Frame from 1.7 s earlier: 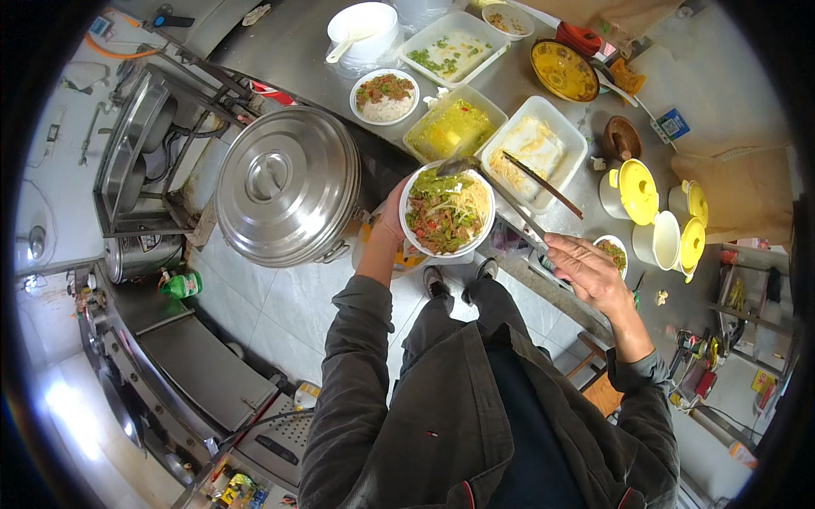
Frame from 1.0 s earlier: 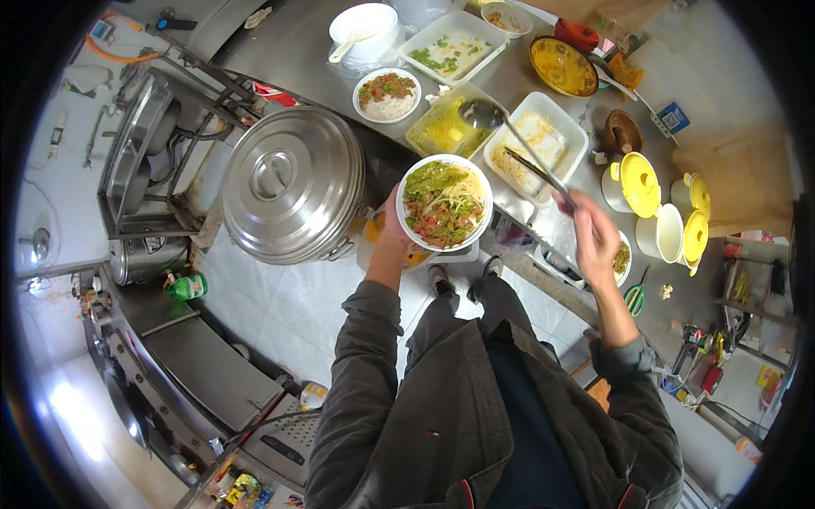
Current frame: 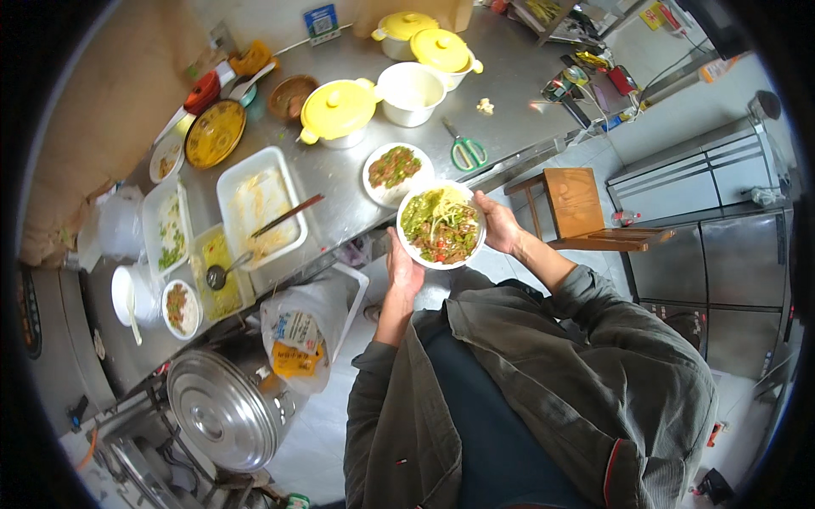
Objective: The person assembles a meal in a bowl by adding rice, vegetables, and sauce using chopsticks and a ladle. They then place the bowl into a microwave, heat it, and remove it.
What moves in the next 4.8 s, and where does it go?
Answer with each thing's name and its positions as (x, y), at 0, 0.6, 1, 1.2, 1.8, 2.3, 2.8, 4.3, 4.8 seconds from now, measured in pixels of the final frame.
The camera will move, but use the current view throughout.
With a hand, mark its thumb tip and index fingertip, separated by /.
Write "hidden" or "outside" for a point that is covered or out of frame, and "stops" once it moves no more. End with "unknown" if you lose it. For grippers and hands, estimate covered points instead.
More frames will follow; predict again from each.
white bowl of mixed vegetables and meat: (441, 224) (500, 137) (494, 131) stops
clear plastic lid: hidden hidden hidden hidden (116, 236) (107, 245) (533, 138) (508, 113) (509, 115)
left hand: (390, 228)/(411, 217) (464, 136)/(478, 145) (439, 219)/(451, 223) (379, 286)/(398, 282) (124, 338)/(111, 328) (143, 357)/(143, 339) (472, 205)/(481, 207) (493, 127)/(469, 119) (496, 137)/(475, 118)
right hand: (478, 192)/(456, 198) (524, 120)/(507, 126) (449, 100)/(446, 104) (320, 127)/(323, 133) (123, 232)/(110, 232) (105, 217)/(98, 217) (542, 138)/(537, 137) (503, 105)/(494, 102) (510, 120)/(509, 108)

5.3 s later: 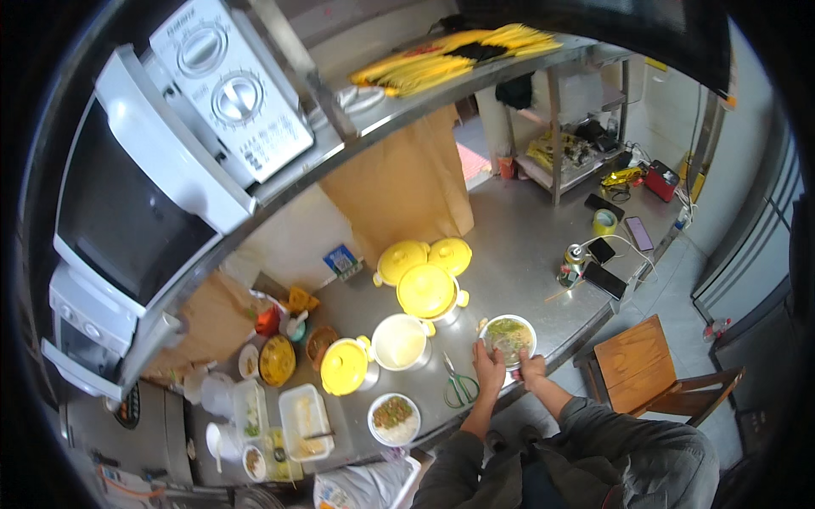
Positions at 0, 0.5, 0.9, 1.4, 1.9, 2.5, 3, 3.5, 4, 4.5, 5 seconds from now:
white bowl of mixed vegetables and meat: (508, 341) (524, 321) (534, 303) (534, 303) (534, 303) (534, 303) (534, 303) (518, 307) (555, 317) (544, 354) (567, 341)
clear plastic lid: (508, 340) (525, 319) (534, 303) (534, 303) (534, 303) (534, 303) (534, 303) (518, 307) (555, 317) hidden hidden
yellow takeout bag: (452, 53) (459, 54) (436, 54) (479, 301) (502, 379) (474, 382) (482, 379) (454, 381) (474, 353) (508, 335) (538, 341)
left hand: (493, 349)/(481, 340) (445, 45)/(431, 36) (428, 30)/(421, 15) (537, 311)/(536, 324) (514, 375)/(510, 389) (446, 389)/(431, 384) (481, 367)/(467, 376) (458, 364)/(448, 369) (496, 313)/(488, 322) (523, 364)/(530, 346) (550, 383)/(548, 379)
right hand: (519, 352)/(523, 360) (531, 333)/(536, 334) (547, 321)/(552, 321) (547, 347)/(545, 315) (522, 393)/(522, 386) (526, 365)/(519, 361) (521, 352)/(530, 340) (513, 316)/(529, 326) (545, 332)/(545, 332) (534, 358)/(535, 354) (561, 346)/(557, 343)

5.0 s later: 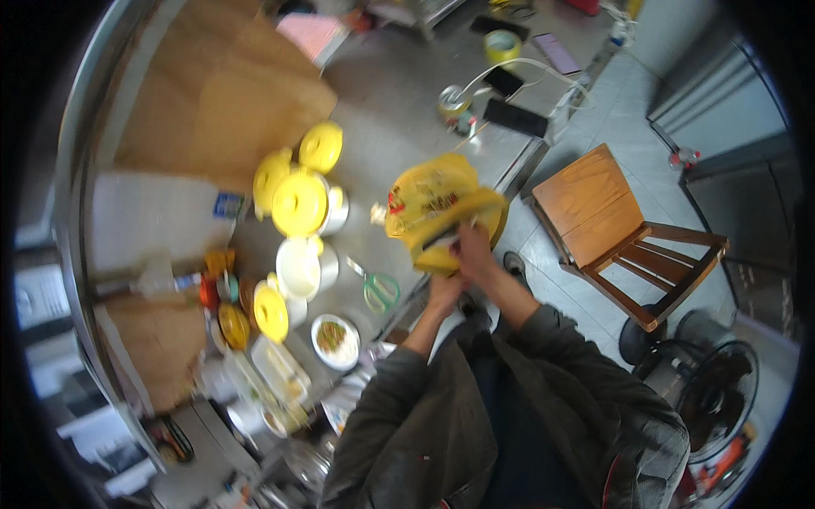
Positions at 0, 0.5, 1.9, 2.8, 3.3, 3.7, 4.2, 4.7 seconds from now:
white bowl of mixed vegetables and meat: (442, 237) hidden (429, 196) (403, 203) stops
clear plastic lid: hidden hidden (427, 195) (403, 202) stops
yellow takeout bag: (443, 210) (428, 207) (419, 193) (416, 206) (391, 207) (397, 208) (406, 210) (406, 210)
left hand: (464, 265)/(463, 258) (436, 279)/(428, 268) (409, 224)/(408, 233) (380, 211)/(363, 198) (346, 211)/(352, 223) (342, 215)/(351, 226) (268, 325)/(266, 314) (138, 399)/(129, 397)
right hand: (457, 224)/(452, 220) (442, 206)/(441, 205) (454, 197)/(462, 198) (424, 181)/(435, 185) (406, 190)/(412, 206) (434, 192)/(446, 208) (413, 238)/(429, 249) (389, 291)/(401, 297)

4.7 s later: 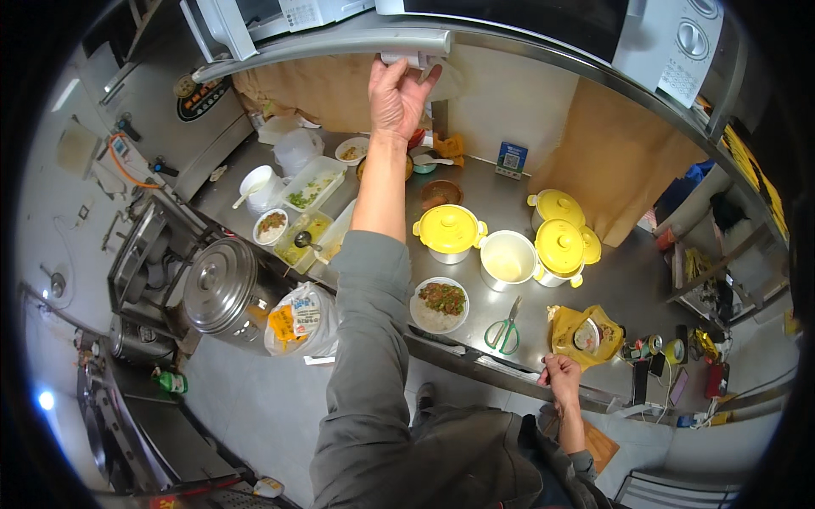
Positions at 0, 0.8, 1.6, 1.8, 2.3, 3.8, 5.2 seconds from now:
white paper receipt: (717, 129) (717, 129) (717, 129) hidden hidden (750, 292) (599, 360)
left hand: (405, 61)/(396, 43) (373, 61)/(381, 58) (574, 184)/(572, 202) (758, 167)/(763, 159) (753, 166)/(744, 151) (759, 278)/(755, 282) (588, 321)/(595, 316)
right hand: (549, 354)/(544, 364) (496, 353)/(491, 360) (606, 355)/(598, 361) (669, 350)/(663, 350) (665, 357)/(663, 354) (753, 298)/(752, 293) (614, 381)/(609, 374)

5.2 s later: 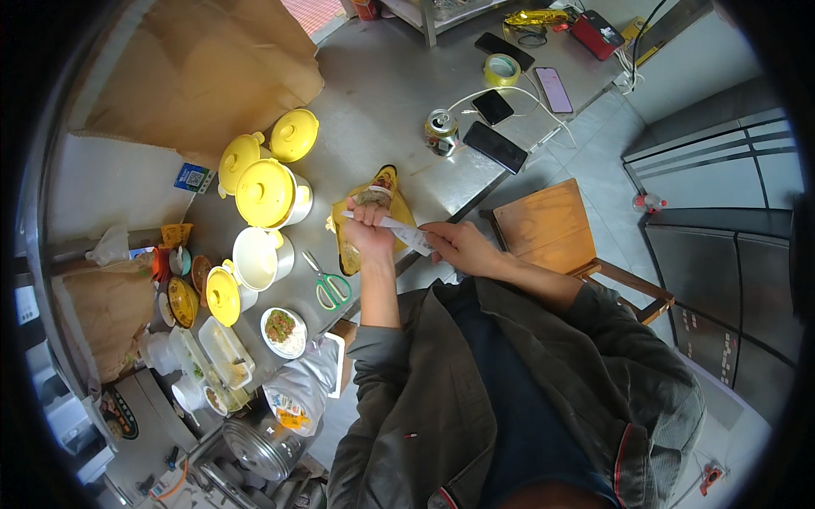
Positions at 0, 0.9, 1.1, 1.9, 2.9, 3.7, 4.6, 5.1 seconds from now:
white bowl of mixed vegetables and meat: (374, 200) (382, 226) (376, 230) (355, 227) stops
clear plastic lid: (374, 200) (382, 225) (377, 229) (355, 227) stops
yellow takeout bag: (373, 216) (370, 225) (369, 220) (379, 212) (359, 222) stops
white paper receipt: (397, 230) (421, 164) stops
white rectangular tub with potato shreds: (225, 352) (225, 352) (225, 352) (225, 352) (225, 352) (225, 352) (238, 360) (243, 366)
left hand: (353, 205)/(349, 197) (397, 268)/(398, 259) (362, 257)/(358, 246) (347, 219)/(341, 215) (319, 222)/(316, 223) (257, 386)/(262, 384) (234, 366)/(241, 365) (244, 372)/(241, 362)
right hand: (430, 237)/(421, 232) (405, 229)/(406, 221) (407, 204)/(407, 208) (424, 194)/(430, 198) (399, 215)/(403, 212) (279, 359)/(277, 349) (225, 367)/(228, 362) (228, 368)/(230, 366)

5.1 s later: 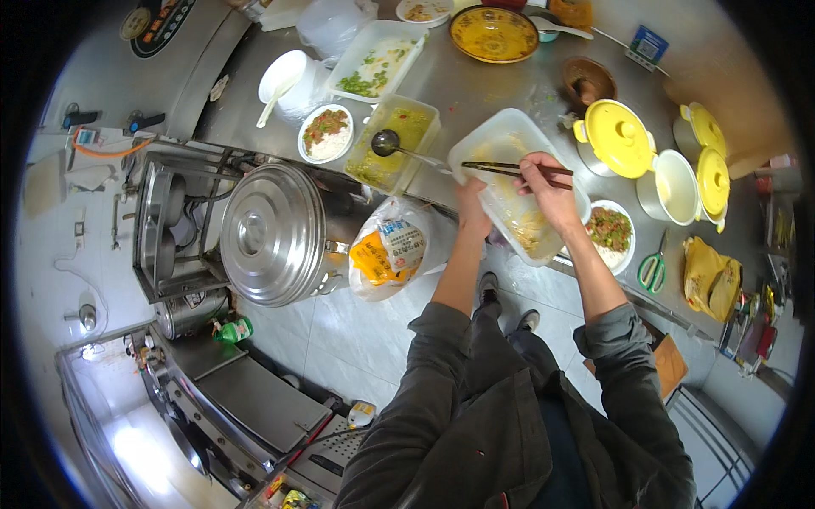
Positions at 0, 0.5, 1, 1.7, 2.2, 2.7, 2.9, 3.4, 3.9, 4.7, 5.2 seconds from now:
white rectangular tub with potato shreds: (518, 185) (543, 209) (617, 212) (671, 260) (672, 224) (644, 226) (638, 228) (624, 214) (623, 214) (598, 203) (601, 215)
pair of dark chopsticks: (517, 172) (591, 285) (676, 275) (712, 263) (628, 330) (631, 299) (657, 272) (670, 275) (678, 251) (594, 284) (582, 279)
left hand: (482, 181)/(480, 165) (451, 186)/(475, 169) (510, 161)/(534, 133) (592, 190)/(613, 150) (577, 207)/(581, 150) (542, 223)/(547, 161) (534, 218)/(554, 176) (533, 210)/(551, 171) (533, 206)/(553, 175) (527, 216)/(537, 192) (549, 244)/(541, 236)
right hand: (524, 165)/(520, 165) (597, 296)/(593, 285) (681, 324)/(691, 312) (706, 305)/(722, 286) (635, 357)/(644, 344) (642, 312)/(641, 299) (664, 294)/(668, 278) (676, 299)/(676, 285) (684, 277)/(687, 265) (602, 296)/(606, 286) (587, 290)/(596, 280)

